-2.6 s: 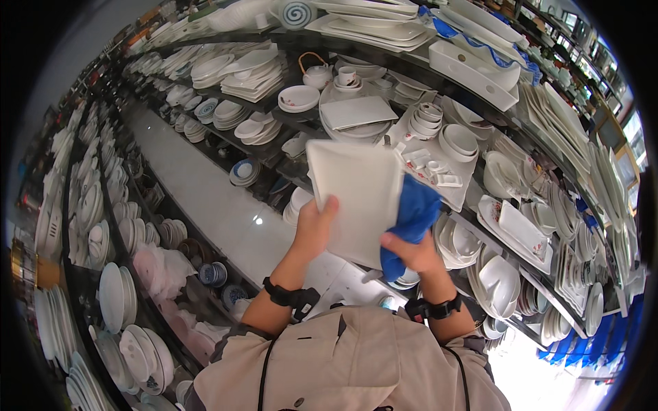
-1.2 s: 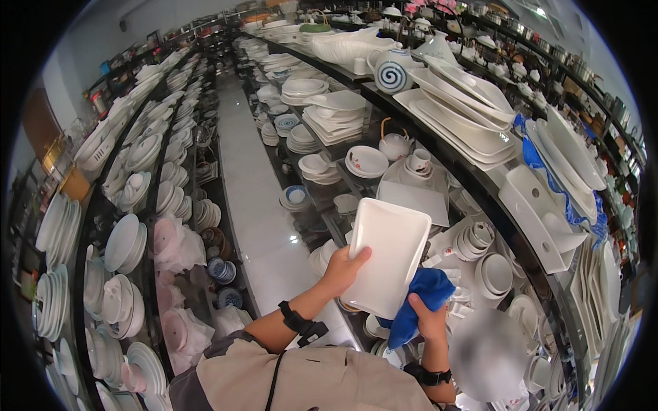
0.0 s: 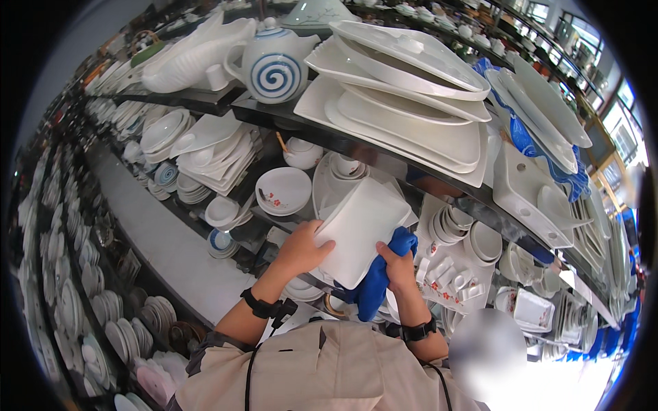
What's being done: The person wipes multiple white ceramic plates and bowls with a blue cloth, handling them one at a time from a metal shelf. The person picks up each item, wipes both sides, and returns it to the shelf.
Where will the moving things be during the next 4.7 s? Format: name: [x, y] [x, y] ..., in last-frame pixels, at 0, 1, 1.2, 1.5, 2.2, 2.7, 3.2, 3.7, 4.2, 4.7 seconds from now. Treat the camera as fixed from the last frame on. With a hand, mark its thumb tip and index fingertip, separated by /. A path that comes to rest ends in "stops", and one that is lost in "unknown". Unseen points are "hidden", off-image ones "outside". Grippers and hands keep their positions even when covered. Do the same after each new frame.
white rectangular plate: [360, 231] [372, 222] [372, 222] [372, 220] [372, 219] stops
blue cloth: [382, 269] [380, 265] [380, 263] [379, 262] [386, 265] [412, 277] [444, 300] [492, 331] [511, 347] [507, 346]
left hand: [331, 243]/[321, 222] [338, 218]/[340, 203] [339, 216]/[340, 201] [340, 215]/[339, 199] [338, 214]/[337, 199] [339, 217]/[333, 196] [390, 248]/[392, 235] [459, 296]/[460, 287] [467, 297]/[471, 271] [463, 294]/[467, 272]
right hand: [379, 243]/[380, 236] [380, 232]/[392, 244] [379, 233]/[394, 244] [380, 231]/[394, 244] [393, 238]/[396, 244] [429, 262]/[430, 250] [460, 291]/[459, 275] [511, 335]/[513, 313] [530, 353]/[530, 330] [525, 349]/[521, 327]

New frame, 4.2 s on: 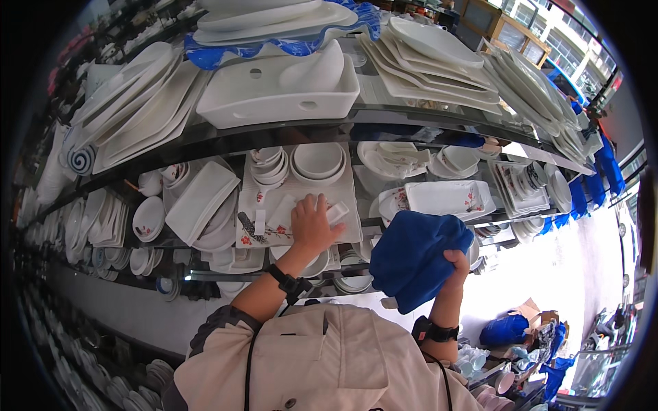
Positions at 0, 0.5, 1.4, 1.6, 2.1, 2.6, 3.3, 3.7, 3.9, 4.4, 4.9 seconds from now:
small white ceramic chopstick rests: [335, 213] [335, 213] [335, 213] [335, 213] [335, 213] [335, 213] [335, 213] [318, 201] [314, 204] stops
small white ceramic spoon rest: hidden hidden [309, 210] [304, 214] [344, 213] [348, 222] [336, 219] stops
left hand: [339, 224]/[324, 197] [336, 223]/[326, 200] [310, 220]/[302, 207] [307, 220]/[299, 208] [347, 222]/[343, 210] [343, 225]/[346, 225] [332, 218]/[319, 211] [326, 214]/[310, 207] [318, 216]/[303, 208] [316, 210]/[309, 192] [318, 210]/[309, 192]
right hand: [448, 254]/[435, 226] [441, 251]/[425, 227] [433, 243]/[417, 222] [431, 244]/[415, 224] [435, 251]/[424, 227] [434, 259]/[426, 232] [430, 259]/[419, 234] [431, 258]/[418, 234] [429, 257]/[418, 235] [428, 254]/[417, 231] [422, 252]/[413, 229]

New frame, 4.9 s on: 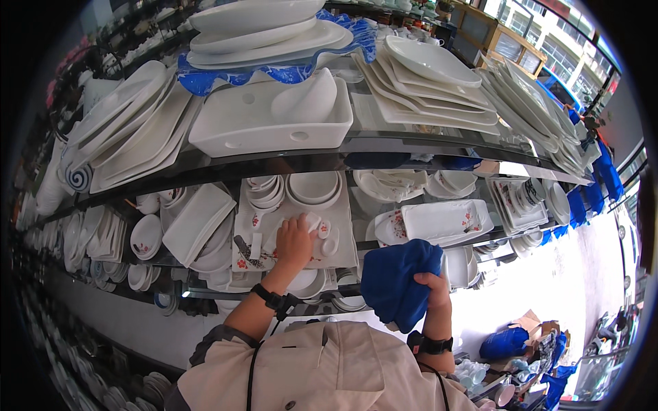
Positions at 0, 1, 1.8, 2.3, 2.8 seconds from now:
blue cloth: [399, 282] [350, 264] [282, 345] [260, 346] [251, 347]
small white ceramic chopstick rests: [309, 222] [309, 270] [237, 350] [237, 355] [216, 336]
left hand: [314, 233]/[305, 216] [325, 294]/[315, 255] [247, 353]/[239, 336] [243, 363]/[233, 352] [231, 350]/[232, 334]
right hand: [418, 277]/[408, 254] [330, 281]/[332, 256] [277, 321]/[279, 313] [262, 330]/[264, 317] [226, 345]/[233, 333]

